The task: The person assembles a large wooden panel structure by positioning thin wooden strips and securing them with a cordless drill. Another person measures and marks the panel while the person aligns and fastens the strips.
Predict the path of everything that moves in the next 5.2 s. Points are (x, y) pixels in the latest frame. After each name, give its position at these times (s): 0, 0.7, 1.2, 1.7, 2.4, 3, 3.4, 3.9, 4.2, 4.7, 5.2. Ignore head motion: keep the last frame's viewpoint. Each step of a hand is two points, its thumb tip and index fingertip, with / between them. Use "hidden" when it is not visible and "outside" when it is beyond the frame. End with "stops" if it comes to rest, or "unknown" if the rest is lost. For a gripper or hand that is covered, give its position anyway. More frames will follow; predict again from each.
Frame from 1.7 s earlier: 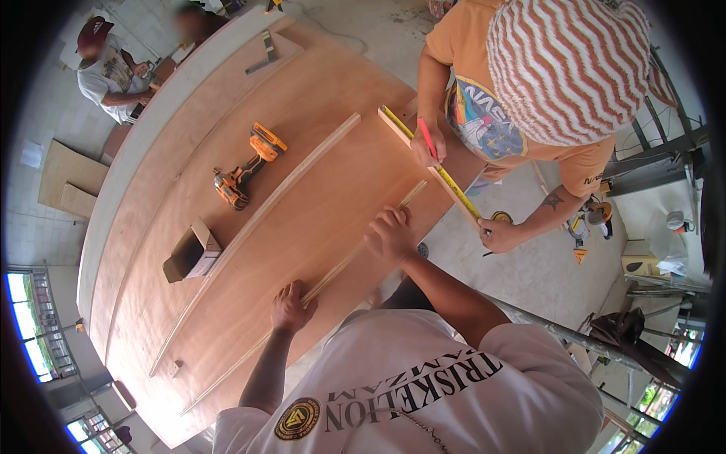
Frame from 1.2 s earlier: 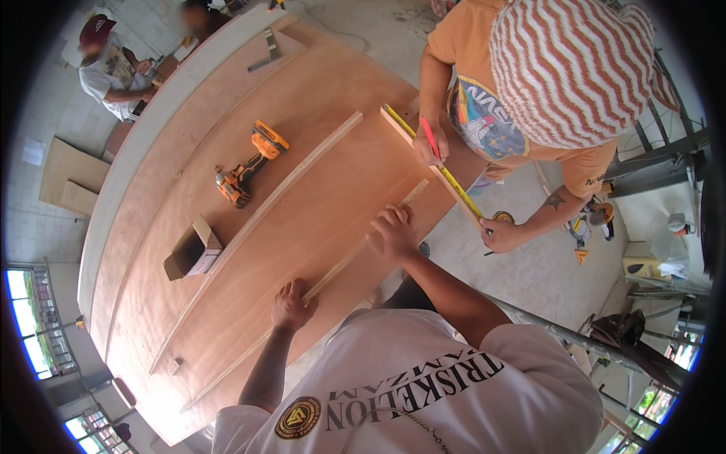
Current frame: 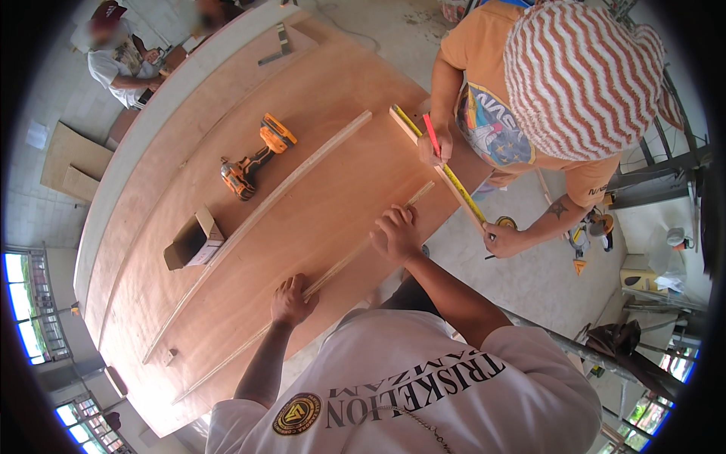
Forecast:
long wooden strip: (251, 218) (251, 218) (251, 218) (251, 218) (251, 218) (251, 218) (251, 218) (251, 218) (243, 223) (288, 228) (319, 235)
shorter thin wooden strip: (309, 291) (308, 290) (307, 290) (307, 289) (308, 289) (305, 292) (304, 291) (306, 300) (291, 304) stops
left hand: (315, 293)/(304, 281) (314, 293)/(304, 282) (314, 292)/(303, 281) (313, 292)/(303, 281) (312, 290)/(301, 278) (312, 291)/(301, 279) (318, 292)/(310, 284) (305, 261)/(291, 248) (263, 214)/(253, 204) (306, 224)/(300, 214) (326, 238)/(322, 228)
right hand: (372, 235)/(379, 222) (371, 235)/(379, 222) (370, 235)/(376, 222) (370, 234)/(376, 222) (368, 234)/(376, 223) (370, 233)/(375, 222) (374, 230)/(378, 220) (404, 233)/(400, 206) (407, 224)/(398, 200) (406, 165)/(397, 143) (389, 184)/(383, 176)

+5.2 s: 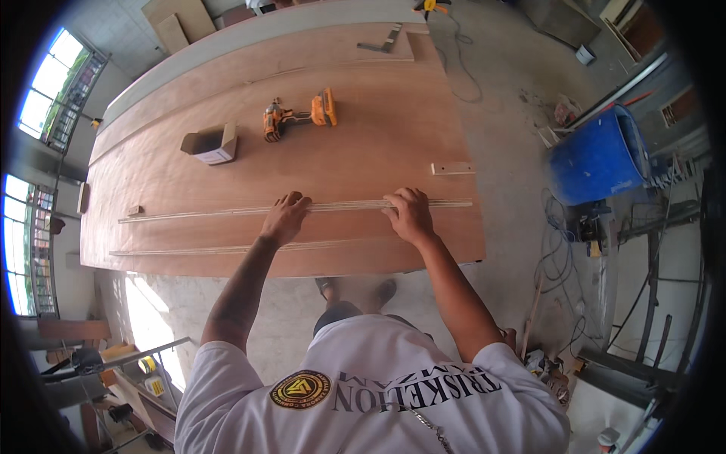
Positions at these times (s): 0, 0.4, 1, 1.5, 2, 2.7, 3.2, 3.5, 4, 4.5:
orange cordless drill: (298, 117) (298, 117) (298, 117) (298, 117) (303, 112) (324, 218) (404, 338) (422, 329) (432, 293) (432, 275)
long wooden strip: (312, 208) (324, 183) (328, 202) stops
shorter thin wooden strip: (255, 249) (255, 249) (228, 242) (295, 248) stops
small dark screw: hidden hidden hidden hidden hidden (293, 212) (382, 287) (406, 284) (416, 262) (415, 263)
left hand: (310, 211)/(313, 201) (335, 188)/(336, 182) (305, 191)/(295, 167) (226, 136)/(229, 133) (226, 137)/(228, 138) (293, 209)/(294, 208) (383, 276)/(379, 277) (404, 270)/(404, 275) (413, 261)/(420, 269) (414, 262)/(423, 269)
right hand: (389, 209)/(390, 199) (427, 196)/(430, 182) (398, 252)/(399, 234) (413, 242)/(413, 230) (311, 132)/(304, 112) (333, 241)/(337, 200) (382, 347)/(395, 331) (397, 335)/(409, 319) (416, 308)/(427, 289) (416, 292)/(430, 273)

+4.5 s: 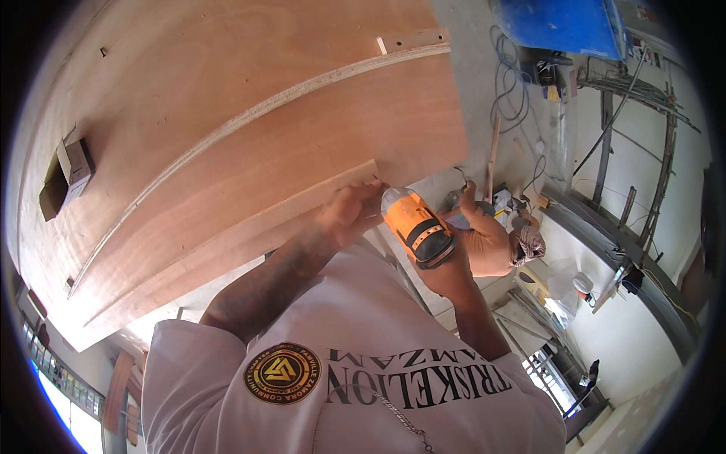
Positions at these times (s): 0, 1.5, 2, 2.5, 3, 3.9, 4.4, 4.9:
orange cordless drill: (417, 227) (427, 223) (430, 225) (432, 221) (435, 220) (434, 212) (447, 197) (447, 197)
small dark screw: (377, 180) (365, 176) (365, 177) (364, 176) (364, 175) (353, 181) (339, 195) (342, 201)
left hand: (375, 180)/(391, 186) (382, 181)/(392, 186) (383, 181)/(392, 187) (382, 179)/(392, 188) (384, 178)/(394, 184) (364, 192)/(362, 178) (349, 192)/(349, 173) (347, 188)/(349, 169)
right hand: (401, 247)/(410, 213) (418, 244)/(420, 221) (418, 249)/(420, 225) (420, 244)/(424, 219) (425, 242)/(426, 218) (427, 233)/(431, 219) (444, 214)/(445, 192) (445, 212)/(444, 189)

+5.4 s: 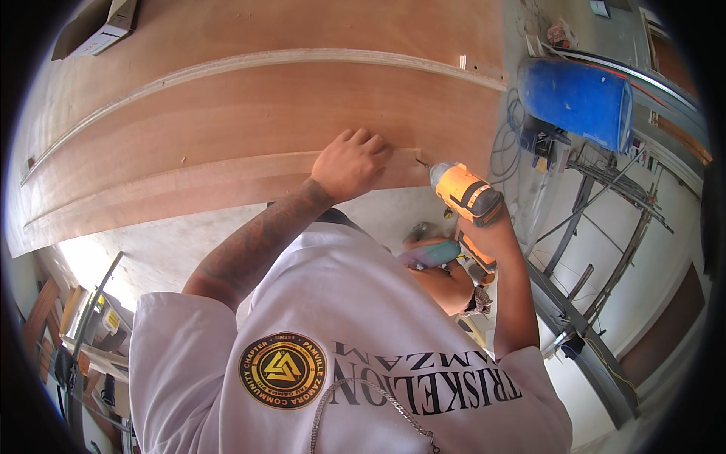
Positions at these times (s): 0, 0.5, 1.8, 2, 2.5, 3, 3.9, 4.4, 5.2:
orange cordless drill: (467, 204) (469, 201) (479, 220) (458, 236) (406, 240) (388, 247) (354, 280) (373, 270) (475, 226)
shorter thin wooden strip: (227, 171) (227, 173) (215, 171) (212, 168) (169, 167) (146, 167) stops
small dark screw: (420, 161) (420, 162) (308, 131) stops
small dark screw: outside outside outside outside outside outside outside outside (458, 173)
left hand: (378, 168)/(387, 151) (380, 166)/(388, 152) (379, 166)/(390, 147) (377, 159)/(394, 136) (294, 142)/(300, 119) (98, 29)/(102, 24) outside (358, 62)/(358, 55) (457, 165)/(457, 168)
right hand: (461, 215)/(464, 200) (460, 213)/(463, 200) (464, 232)/(469, 217) (444, 245)/(450, 233) (399, 244)/(401, 237) (376, 244)/(376, 244) (343, 286)/(351, 281) (363, 273)/(371, 267) (459, 234)/(466, 220)

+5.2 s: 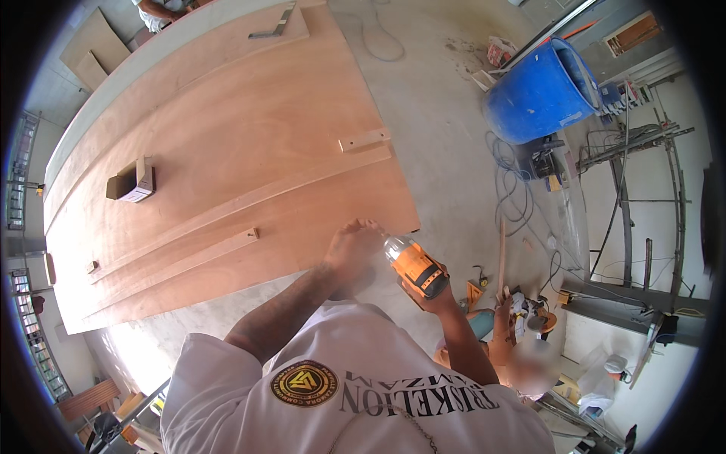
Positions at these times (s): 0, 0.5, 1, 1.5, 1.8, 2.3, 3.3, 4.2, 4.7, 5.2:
orange cordless drill: (415, 268) (439, 237) (437, 203) (438, 183) (442, 181) (442, 180) (429, 153) (413, 140) stops
small dark screw: (380, 230) (403, 200) (405, 177) (402, 167) (403, 166) (403, 165) hidden hidden hidden hidden
left hand: (373, 224)/(374, 227) (396, 190)/(398, 193) (395, 172)/(401, 174) (394, 166)/(403, 167) (395, 166)/(404, 165) (396, 165)/(404, 164) (394, 119)/(391, 119) (402, 119)/(406, 116) stops
right hand: (402, 280)/(402, 266) (423, 251)/(426, 229) (427, 219)/(427, 198) (431, 195)/(431, 185) (434, 195)/(432, 183) (436, 193)/(435, 182) (427, 161)/(427, 159) (411, 152)/(412, 158) stops

